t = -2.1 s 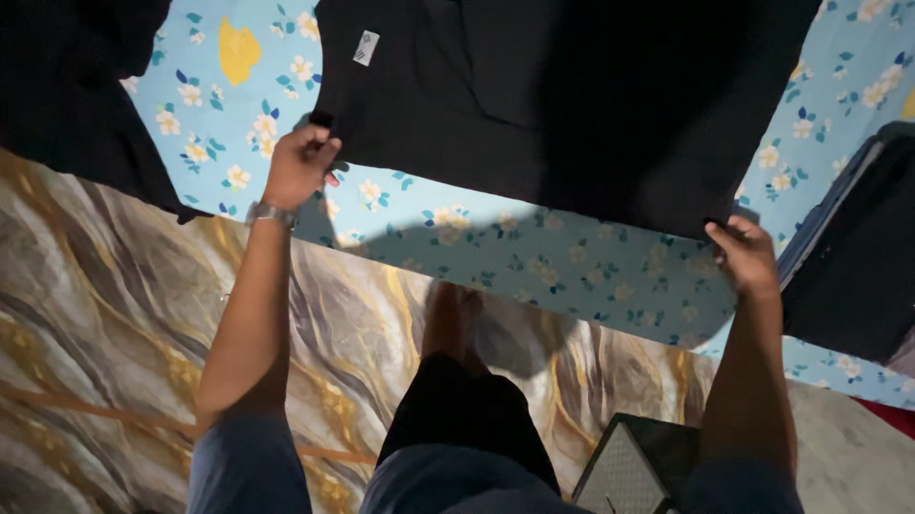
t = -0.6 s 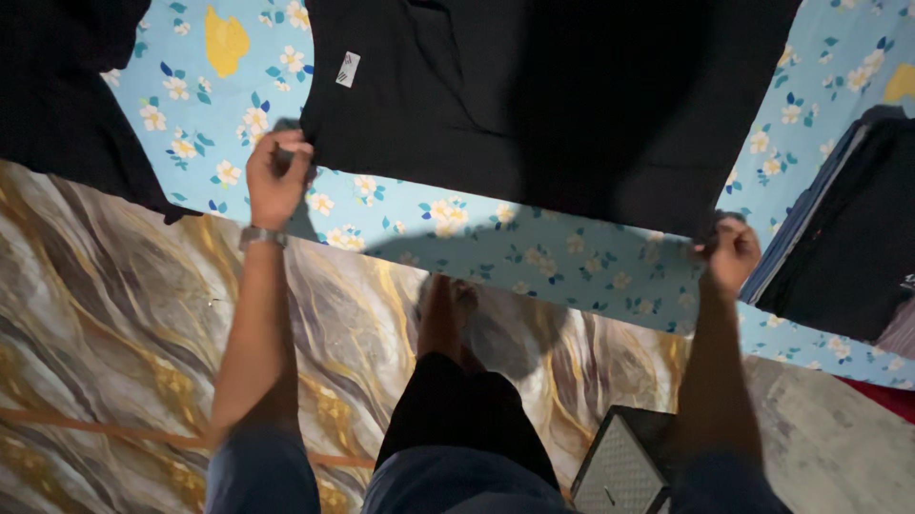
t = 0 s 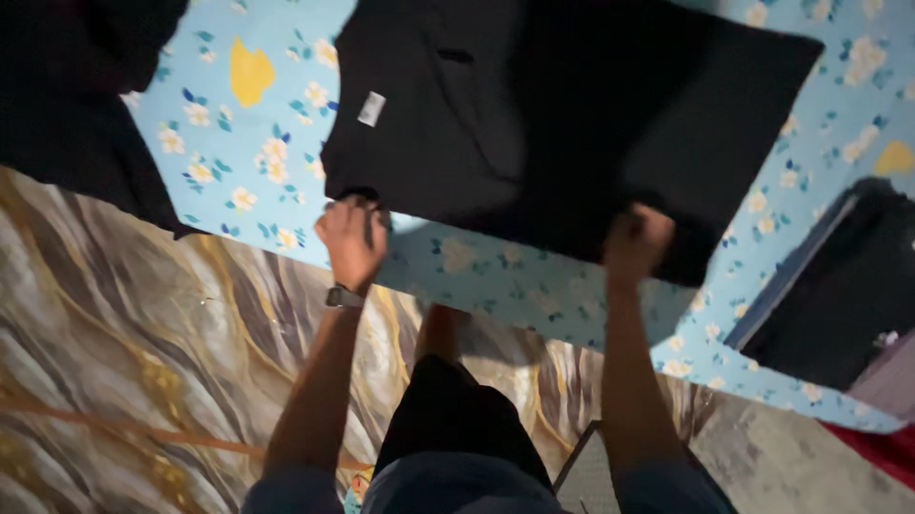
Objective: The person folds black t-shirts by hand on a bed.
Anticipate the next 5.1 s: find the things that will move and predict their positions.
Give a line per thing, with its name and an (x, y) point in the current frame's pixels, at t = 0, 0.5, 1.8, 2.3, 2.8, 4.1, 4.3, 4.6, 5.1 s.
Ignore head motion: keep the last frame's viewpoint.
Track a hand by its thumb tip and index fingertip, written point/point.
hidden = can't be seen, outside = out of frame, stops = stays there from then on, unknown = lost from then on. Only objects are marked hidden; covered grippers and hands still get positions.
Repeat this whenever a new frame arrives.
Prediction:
black t-shirt with white Korean lettering: (550, 126) (543, 121) (529, 127) (516, 132) (529, 126) (540, 126) (548, 127) (548, 127) (515, 135)
left hand: (380, 213)/(374, 199) (423, 39)/outside (366, 184)/(361, 173) (377, 83)/(362, 62) (392, 69)/(387, 55) (428, 161)/(424, 141) (428, 165)/(413, 127) (419, 175)/(393, 127) outside
right hand: (629, 212)/(635, 210) (465, 98)/(471, 59) (505, 90)/(503, 92) (470, 107)/(491, 86) (478, 125)/(486, 118) (469, 158)/(460, 148) (480, 155)/(471, 144) (483, 157)/(473, 144) (700, 88)/(712, 68)

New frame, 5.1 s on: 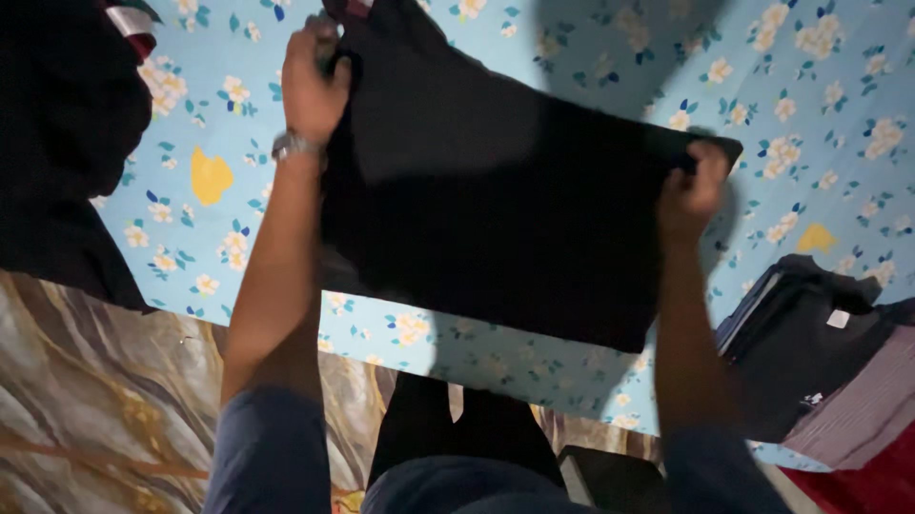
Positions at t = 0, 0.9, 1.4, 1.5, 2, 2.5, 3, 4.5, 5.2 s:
black t-shirt with white Korean lettering: (503, 207) (495, 229) (521, 224) (522, 224) (509, 222) (505, 220) (494, 227) (516, 231) (530, 228)
left hand: (345, 66)/(332, 43) (343, 179)/(330, 179) (354, 79)/(338, 55) (364, 66)/(343, 40) (370, 196)/(359, 201) (396, 303)/(377, 290) (388, 305)/(378, 293) (408, 247)/(394, 228) (366, 211)/(372, 206)
right hand: (676, 165)/(687, 150) (673, 265)/(681, 259) (533, 147)/(537, 147) (502, 117)/(511, 105) (473, 188)/(490, 181) (474, 267)/(475, 248) (482, 276)/(477, 275) (544, 234)/(551, 218) (716, 261)/(721, 253)

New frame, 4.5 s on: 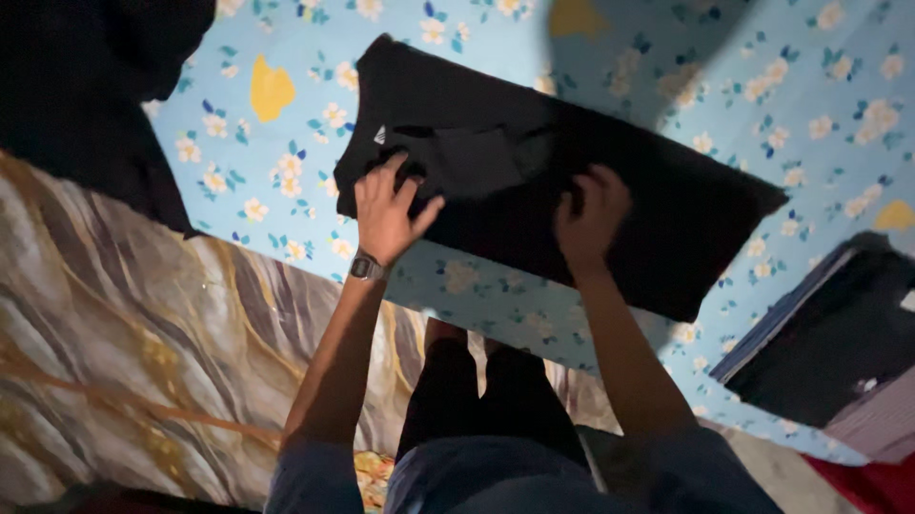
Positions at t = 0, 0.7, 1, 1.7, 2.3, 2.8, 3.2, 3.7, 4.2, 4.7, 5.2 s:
black t-shirt with white Korean lettering: (543, 186) (558, 184) (549, 184) (560, 193) (560, 202) (514, 180) (474, 162) (443, 159) (428, 157) (439, 166) (499, 178)
left hand: (429, 195)/(416, 172) (389, 150)/(395, 146) (381, 167)/(382, 168) (397, 179)/(373, 160) (406, 45)/(381, 23) (399, 164)/(393, 142) (420, 147)/(362, 102) (536, 280)/(546, 243) (577, 279)/(589, 251) (641, 248)/(637, 219) (687, 257)/(693, 200)
right hand: (572, 194)/(580, 177) (751, 235)/(758, 226) (733, 259)/(738, 250) (500, 193)/(517, 168) (503, 184)/(516, 168) (648, 211)/(677, 192) (624, 203)/(659, 183) (610, 275)/(641, 265) (607, 277)/(592, 265) (656, 232)/(629, 199) (694, 262)/(694, 212)

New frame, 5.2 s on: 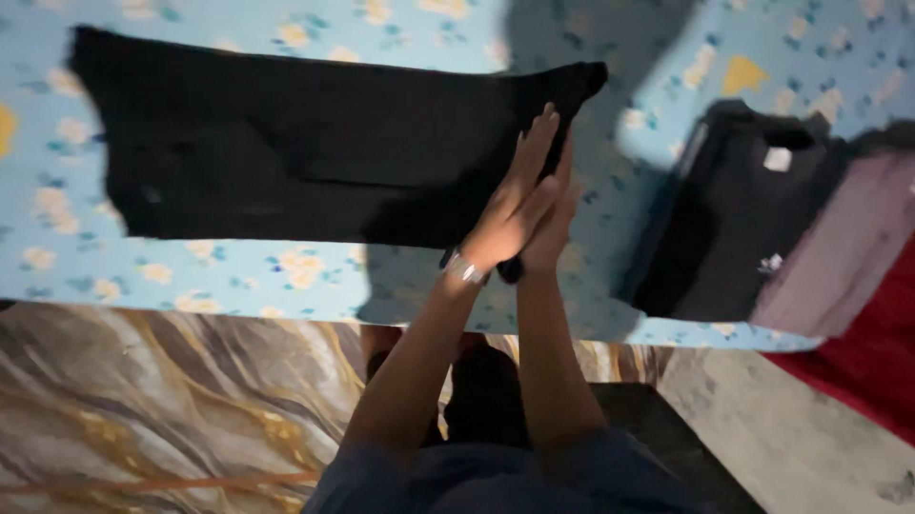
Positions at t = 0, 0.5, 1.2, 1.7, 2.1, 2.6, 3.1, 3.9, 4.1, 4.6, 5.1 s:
black t-shirt with white Korean lettering: (336, 154) (334, 157) (330, 137) (383, 158) (405, 190) (396, 206) (345, 263) (638, 214) (710, 167) (712, 85) outside
left hand: (552, 185)/(545, 122) (260, 159)/(296, 109) (225, 136)/(225, 108) (345, 117)/(307, 70) (377, 216)/(362, 172) (347, 209)/(314, 181) (372, 238)/(356, 205) (762, 173)/(796, 133) (860, 89)/(897, 67) outside outside
right hand: (571, 189)/(566, 136) (267, 167)/(294, 106) (286, 167)/(286, 125) (436, 141)/(456, 103) (451, 242)/(467, 205) (478, 219)/(491, 223) (378, 366)/(374, 354) (657, 257)/(635, 223) (702, 236)/(668, 204) (692, 170)/(683, 161) (797, 58)/(785, 42)

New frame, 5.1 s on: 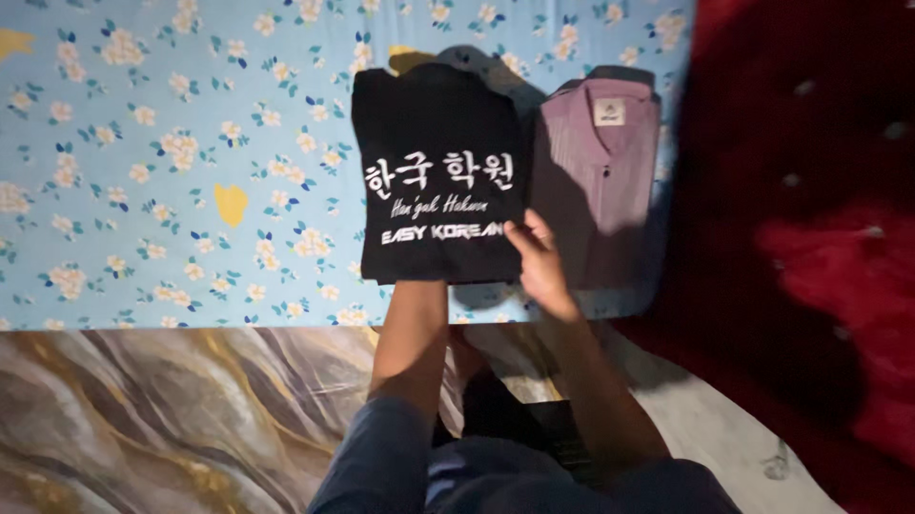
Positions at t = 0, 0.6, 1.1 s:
black t-shirt with white Korean lettering: (439, 177) (437, 153) (433, 158)
left hand: (409, 152)/(450, 128) (391, 157)/(429, 137) (354, 212)/(373, 205)

